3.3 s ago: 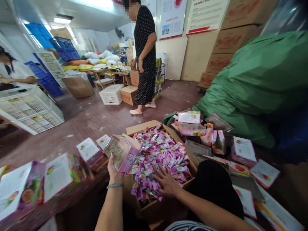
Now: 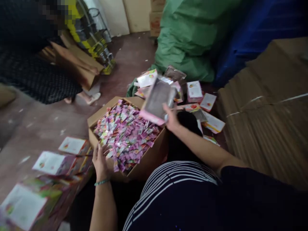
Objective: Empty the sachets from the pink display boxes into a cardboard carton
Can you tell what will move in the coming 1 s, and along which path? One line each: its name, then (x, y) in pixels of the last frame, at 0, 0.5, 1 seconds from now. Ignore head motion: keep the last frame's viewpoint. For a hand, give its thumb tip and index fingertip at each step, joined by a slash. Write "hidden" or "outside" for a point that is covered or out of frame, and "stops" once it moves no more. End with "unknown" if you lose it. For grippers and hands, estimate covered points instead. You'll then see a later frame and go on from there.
pink display box with clear window: (158, 100) (205, 104) (205, 104)
cardboard carton of pink sachets: (128, 138) (133, 142) (133, 138)
left hand: (100, 148)/(102, 145) (99, 171)/(104, 172) unknown

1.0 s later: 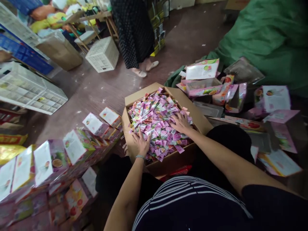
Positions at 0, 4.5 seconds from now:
cardboard carton of pink sachets: (161, 128) (148, 105)
right hand: (171, 123)/(171, 117) (164, 106)/(171, 95)

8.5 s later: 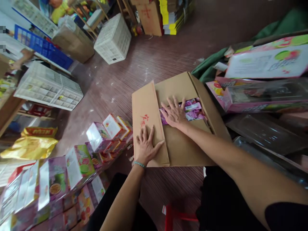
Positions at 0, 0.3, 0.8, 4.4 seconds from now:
cardboard carton of pink sachets: (174, 122) (172, 120) (171, 120) (154, 122)
left hand: (160, 140)/(150, 127) (160, 138)/(151, 126) (159, 136)/(150, 125) (153, 134)/(149, 123)
right hand: (161, 110)/(161, 104) (166, 104)/(165, 100) unknown

